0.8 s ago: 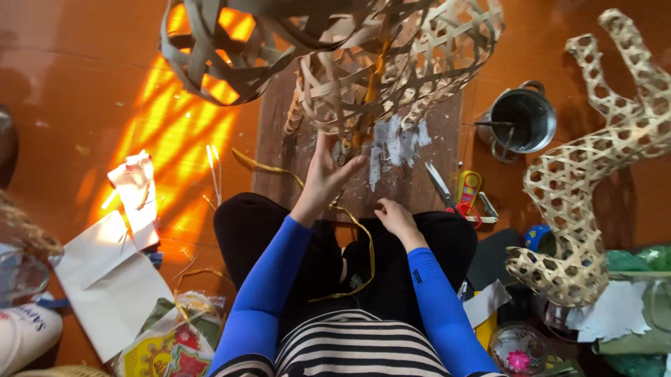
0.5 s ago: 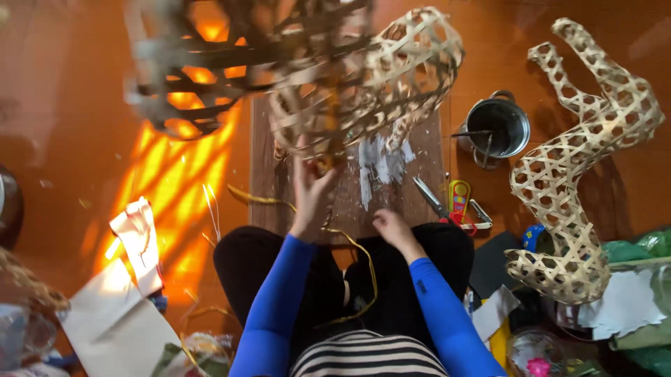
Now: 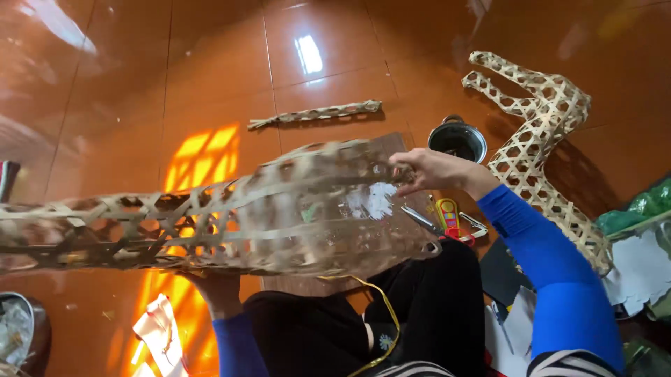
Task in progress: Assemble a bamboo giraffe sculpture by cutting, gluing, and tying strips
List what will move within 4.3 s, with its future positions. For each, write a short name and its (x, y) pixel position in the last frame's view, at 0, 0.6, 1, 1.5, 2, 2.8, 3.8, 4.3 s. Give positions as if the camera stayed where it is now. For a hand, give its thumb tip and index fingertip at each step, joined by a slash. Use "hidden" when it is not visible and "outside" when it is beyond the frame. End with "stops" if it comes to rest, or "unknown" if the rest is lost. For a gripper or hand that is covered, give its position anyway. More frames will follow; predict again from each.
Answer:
large woven bamboo giraffe frame with yellow binding: (288, 215) (275, 231) (285, 219) (291, 211) (287, 206) (281, 206) (329, 144) (322, 143)
left hand: (178, 279)/(199, 236) (333, 226)/(336, 195) (324, 238)/(327, 230) (323, 235)/(327, 229) (330, 236)/(327, 223) (167, 203)/(158, 183) (306, 213)/(287, 201) (308, 211)/(289, 199)
right hand: (399, 199)/(387, 169) (391, 240)/(379, 195) (409, 272)/(378, 220) (411, 281)/(400, 229) (413, 280)/(413, 234) (377, 261)/(359, 227) (384, 198)/(394, 187) (389, 178)/(408, 162)

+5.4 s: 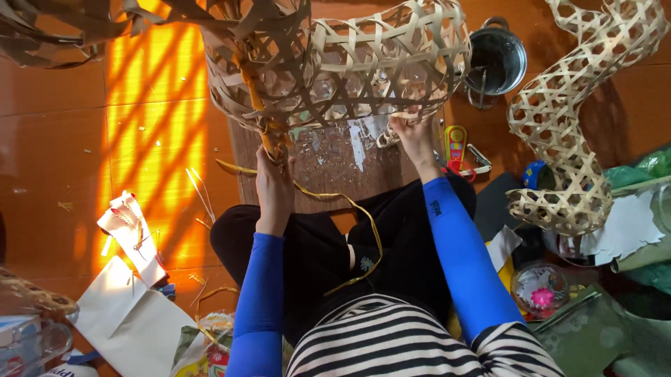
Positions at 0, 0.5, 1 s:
large woven bamboo giraffe frame with yellow binding: (312, 68) (318, 62) (336, 58)
left hand: (294, 157)/(271, 143) (294, 161)/(275, 144) (296, 163)/(285, 152)
right hand: (381, 120)/(415, 93) (392, 137)/(405, 119) (391, 134)/(404, 119)

